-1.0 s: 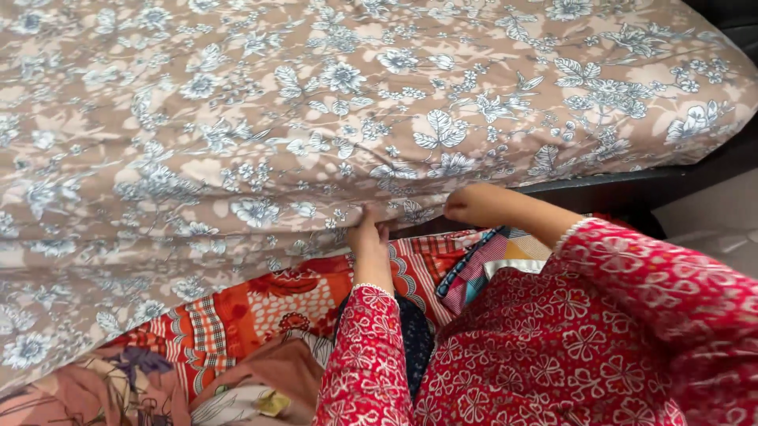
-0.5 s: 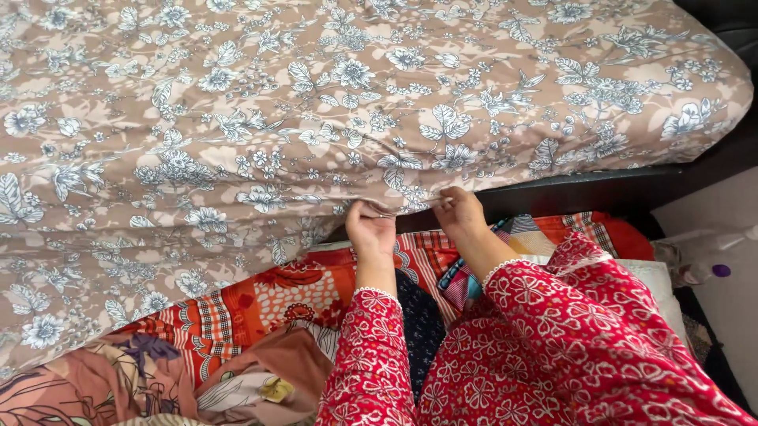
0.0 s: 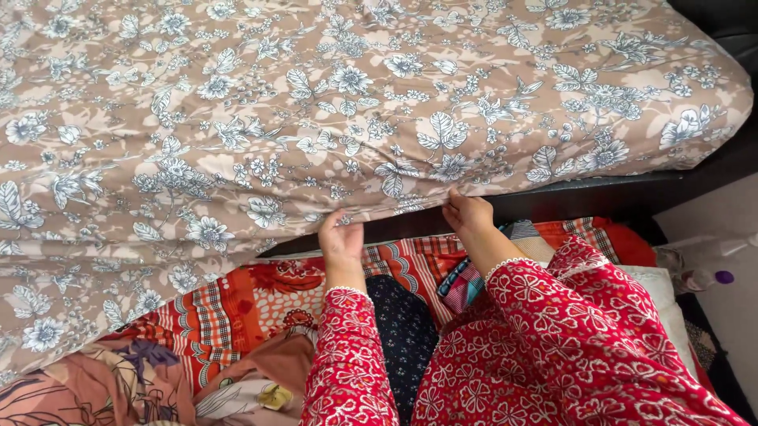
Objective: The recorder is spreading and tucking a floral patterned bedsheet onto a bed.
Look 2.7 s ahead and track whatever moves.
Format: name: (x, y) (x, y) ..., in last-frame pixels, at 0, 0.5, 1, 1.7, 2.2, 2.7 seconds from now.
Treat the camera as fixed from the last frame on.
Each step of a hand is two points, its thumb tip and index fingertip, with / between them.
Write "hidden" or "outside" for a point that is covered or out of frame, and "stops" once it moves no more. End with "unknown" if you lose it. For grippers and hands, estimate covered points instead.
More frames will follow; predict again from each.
left hand: (339, 210)/(336, 202) (322, 207)/(317, 192) (311, 212)/(311, 212) (303, 208)/(298, 224) (306, 205)/(304, 228) (301, 193)/(277, 210)
right hand: (452, 189)/(454, 193) (454, 198)/(457, 194) (464, 185)/(466, 182) (465, 195)/(467, 196) (409, 216)/(401, 205) (389, 199)/(378, 180)

